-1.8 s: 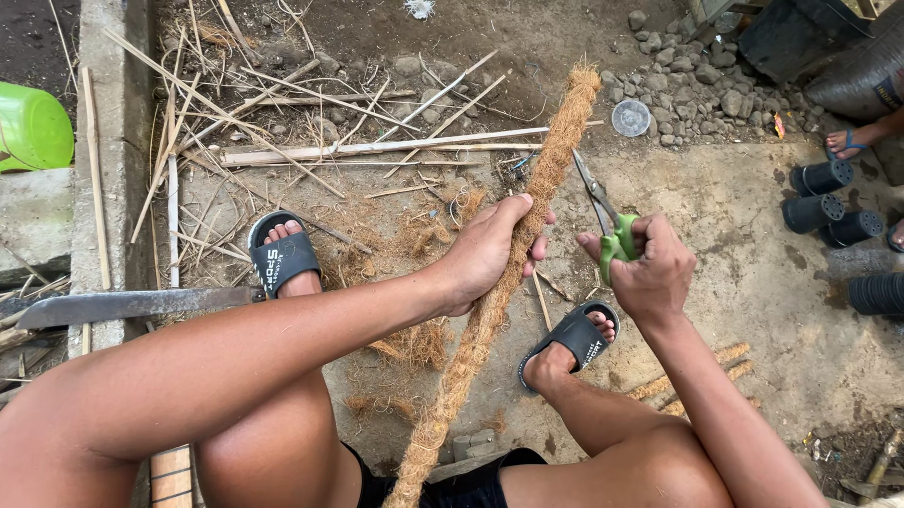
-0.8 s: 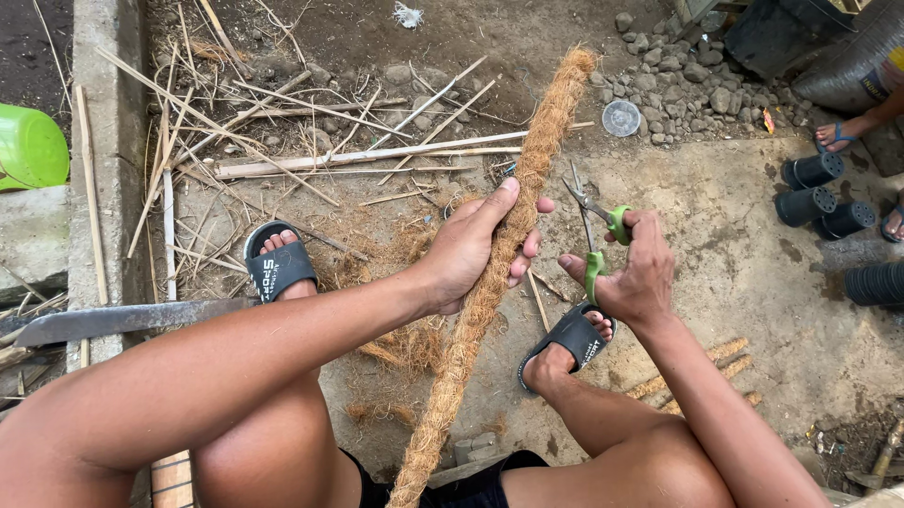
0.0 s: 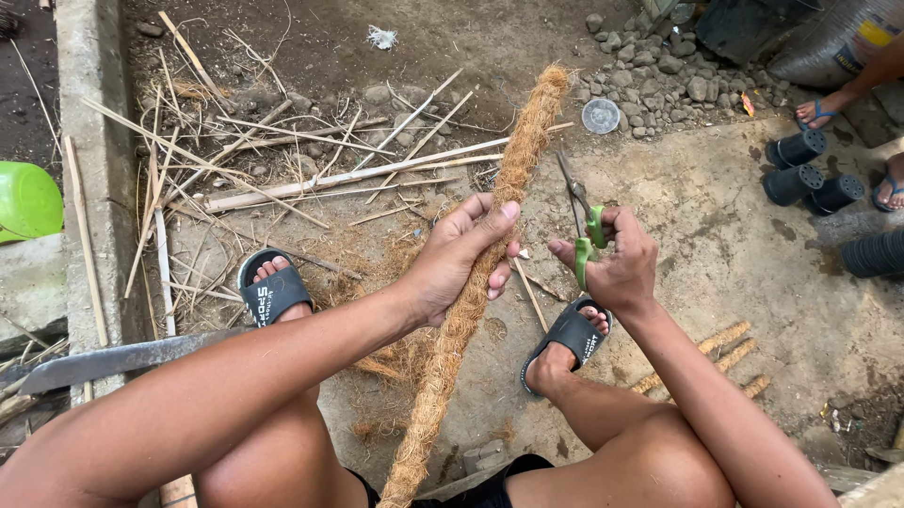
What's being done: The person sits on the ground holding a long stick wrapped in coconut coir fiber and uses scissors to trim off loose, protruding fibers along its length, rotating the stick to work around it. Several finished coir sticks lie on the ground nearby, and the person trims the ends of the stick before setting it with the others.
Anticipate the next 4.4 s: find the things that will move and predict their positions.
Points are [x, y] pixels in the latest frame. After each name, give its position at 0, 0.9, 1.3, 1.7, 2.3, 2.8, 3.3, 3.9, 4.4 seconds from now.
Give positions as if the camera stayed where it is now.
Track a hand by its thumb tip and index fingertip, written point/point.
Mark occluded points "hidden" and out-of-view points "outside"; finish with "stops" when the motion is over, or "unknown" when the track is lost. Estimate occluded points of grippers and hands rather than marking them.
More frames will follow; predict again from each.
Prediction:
coir-wrapped stick: [476, 288] [441, 266] [432, 273] [424, 272] [422, 273] [428, 269] stops
green-handled scissors: [581, 209] [539, 208] [529, 209] [531, 212] [524, 226] [524, 221] [525, 216] [529, 211] [534, 211]
left hand: [507, 207]/[517, 215] [460, 181]/[508, 194] [457, 187]/[491, 199] [445, 182]/[462, 196] [445, 187]/[467, 190] [437, 187]/[473, 200] [448, 189]/[458, 209] [455, 188]/[468, 193] [468, 182]/[471, 171]
right hand: [552, 245]/[594, 226] [514, 247]/[566, 213] [521, 235]/[573, 220] [517, 240]/[571, 221] [512, 264]/[563, 229] [511, 250]/[561, 222] [516, 246]/[568, 219] [516, 243]/[570, 219] [521, 240]/[577, 217]

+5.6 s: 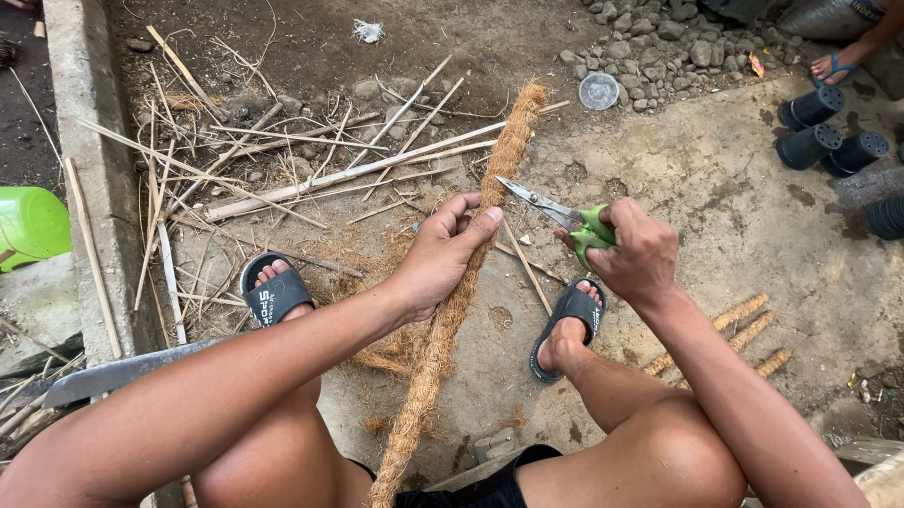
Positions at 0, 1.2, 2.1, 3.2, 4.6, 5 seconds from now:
green-handled scissors: [561, 214] [561, 207] [556, 207] [532, 241] [557, 207] [565, 206]
left hand: [497, 214]/[493, 201] [462, 204]/[486, 205] [469, 197]/[478, 208] [460, 189]/[476, 201] [462, 199]/[486, 208] [466, 203]/[491, 215]
right hand: [556, 235]/[605, 229] [545, 249]/[600, 218] [544, 246]/[593, 221] [544, 243]/[582, 231] [536, 250]/[590, 212] [551, 232]/[602, 224]

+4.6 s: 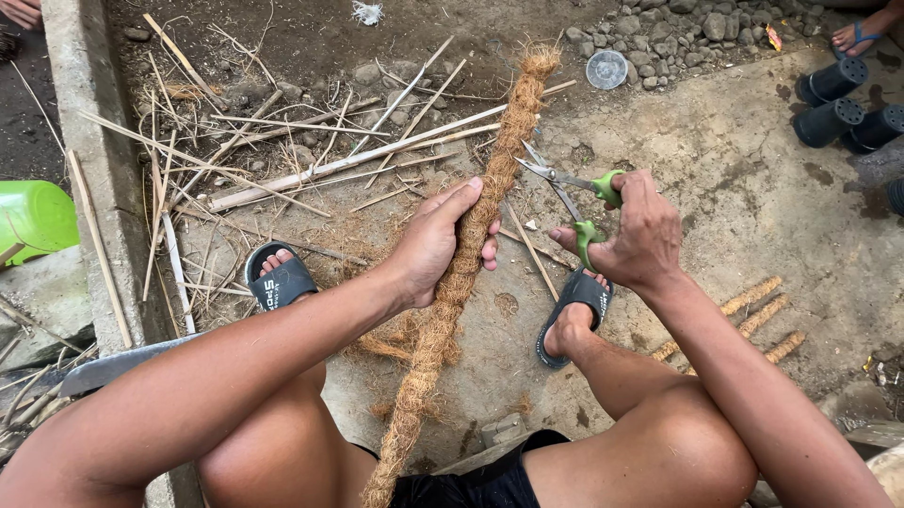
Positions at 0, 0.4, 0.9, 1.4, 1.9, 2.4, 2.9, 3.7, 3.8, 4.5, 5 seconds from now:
green-handled scissors: [573, 190] [582, 189] [578, 194] [569, 198] [569, 195] [566, 200] [573, 192] [577, 192] [577, 193] [554, 207] [552, 209]
left hand: [477, 182]/[501, 191] [481, 185]/[506, 199] [468, 180]/[491, 166] [484, 174]/[506, 179] [478, 175]/[515, 192] [481, 180]/[518, 196] [481, 181]/[513, 191] [480, 179]/[513, 191] [481, 177]/[512, 190] [482, 182]/[497, 193] [468, 179]/[490, 192]
right hand: [551, 235]/[608, 196] [567, 217]/[620, 209] [553, 239]/[610, 196] [548, 234]/[604, 198] [548, 241]/[602, 198] [553, 236]/[608, 202] [555, 234]/[616, 199] [565, 221]/[621, 208] [563, 233]/[618, 209] [547, 242]/[600, 211] [551, 238]/[603, 211]

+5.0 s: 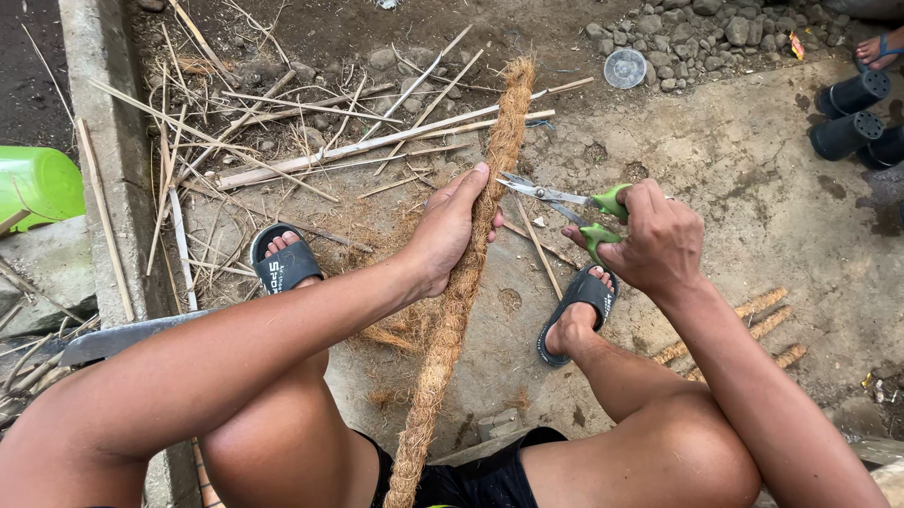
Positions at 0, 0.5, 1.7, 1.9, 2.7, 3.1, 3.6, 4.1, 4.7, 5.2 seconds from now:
green-handled scissors: [568, 205] [567, 204] [573, 200] [575, 198] [577, 202] [576, 201] [589, 192] [582, 193] [588, 197] [595, 192]
left hand: [486, 169]/[507, 184] [484, 169]/[502, 182] [484, 169]/[514, 172] [483, 170]/[509, 169] [489, 161]/[520, 181] [491, 161]/[522, 183] [489, 166]/[518, 177] [492, 166]/[519, 181] [484, 167]/[518, 192] [491, 165]/[527, 190]
right hand: [565, 234]/[620, 209] [573, 231]/[632, 215] [564, 230]/[623, 212] [572, 222]/[627, 212] [556, 239]/[619, 201] [561, 231]/[624, 212] [572, 225]/[631, 203] [573, 215]/[638, 201] [571, 224]/[633, 201] [579, 211]/[642, 206]

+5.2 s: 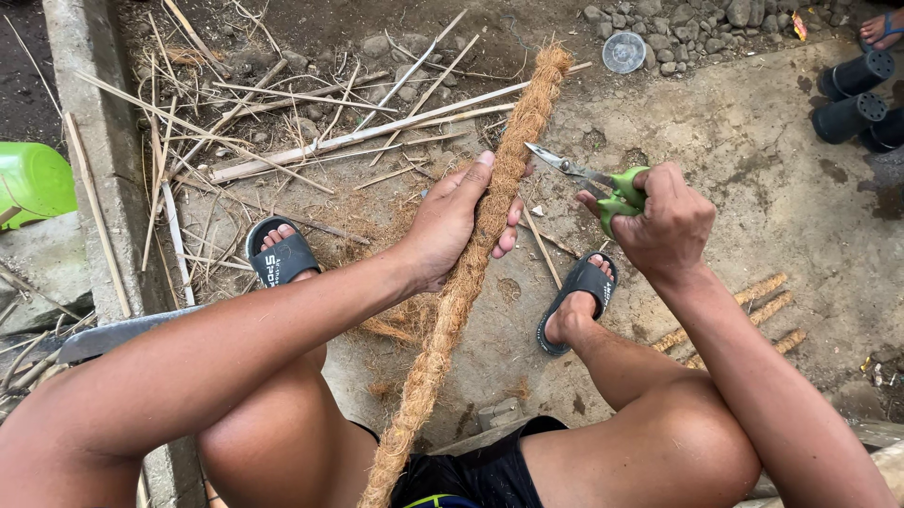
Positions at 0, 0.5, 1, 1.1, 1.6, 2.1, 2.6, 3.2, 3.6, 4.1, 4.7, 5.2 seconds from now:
coir-wrapped stick: [465, 278] [469, 260] [477, 266] [477, 268] [478, 269] [475, 271] [467, 277] stops
green-handled scissors: [592, 179] [599, 175] [581, 173] [578, 175] [590, 171] [581, 174] [595, 163] [586, 165] [589, 160] [582, 164] [601, 155] [594, 156]
left hand: [485, 152]/[522, 178] [489, 144]/[511, 164] [490, 147]/[539, 175] [492, 149]/[538, 179] [494, 155]/[539, 179] [506, 162]/[525, 178] [490, 158]/[514, 162] [489, 159]/[523, 158] [485, 158]/[518, 155] [489, 161]/[515, 154] [497, 165]/[520, 161] [498, 165]/[520, 162]
right hand: [576, 199]/[640, 194] [570, 212]/[636, 183] [562, 201]/[630, 175] [562, 202]/[628, 179] [573, 203]/[634, 189] [568, 202]/[632, 183] [574, 209]/[641, 182] [561, 207]/[625, 169] [573, 190]/[635, 183] [566, 200]/[631, 179] [581, 193]/[647, 164] [577, 189]/[642, 173]

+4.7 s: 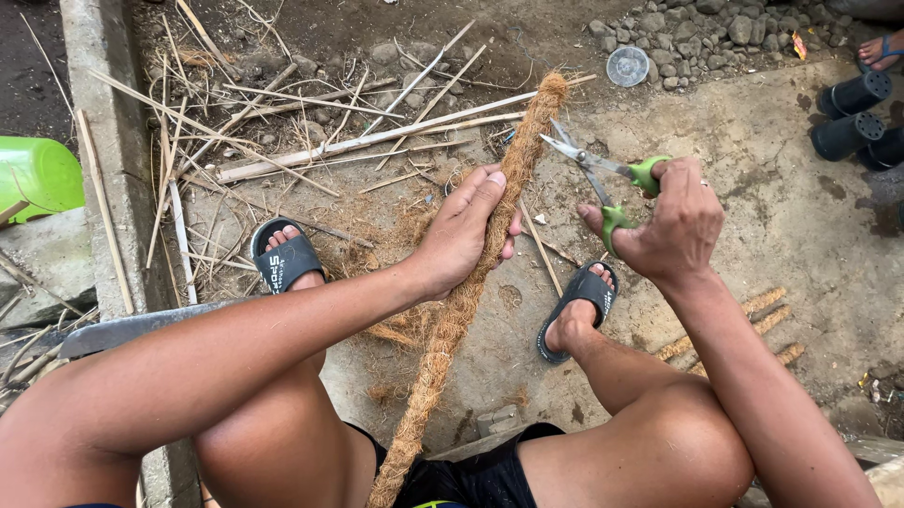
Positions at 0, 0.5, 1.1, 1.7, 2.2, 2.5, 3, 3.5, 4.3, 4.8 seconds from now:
coir-wrapped stick: [466, 289] [466, 289] [467, 291] [472, 283] [467, 286] [464, 286] [470, 290] [474, 292] [478, 279] [480, 276]
green-handled scissors: [600, 171] [593, 171] [601, 168] [596, 172] [598, 175] [588, 179] [587, 180] [594, 181] [596, 186] [595, 194]
left hand: [499, 178]/[522, 174] [500, 178]/[522, 175] [508, 183]/[520, 172] [522, 194]/[513, 181] [529, 200]/[509, 224] [518, 192]/[510, 225] [504, 190]/[515, 198] [508, 200]/[517, 189] [512, 185]/[523, 186] [512, 183]/[524, 183]
right hand: [580, 207]/[645, 180] [576, 203]/[640, 188] [589, 201]/[650, 196] [580, 215]/[647, 190] [579, 224]/[643, 203] [579, 216]/[640, 207] [570, 230]/[637, 196] [584, 224]/[652, 209] [593, 216]/[658, 210] [580, 235]/[643, 200]

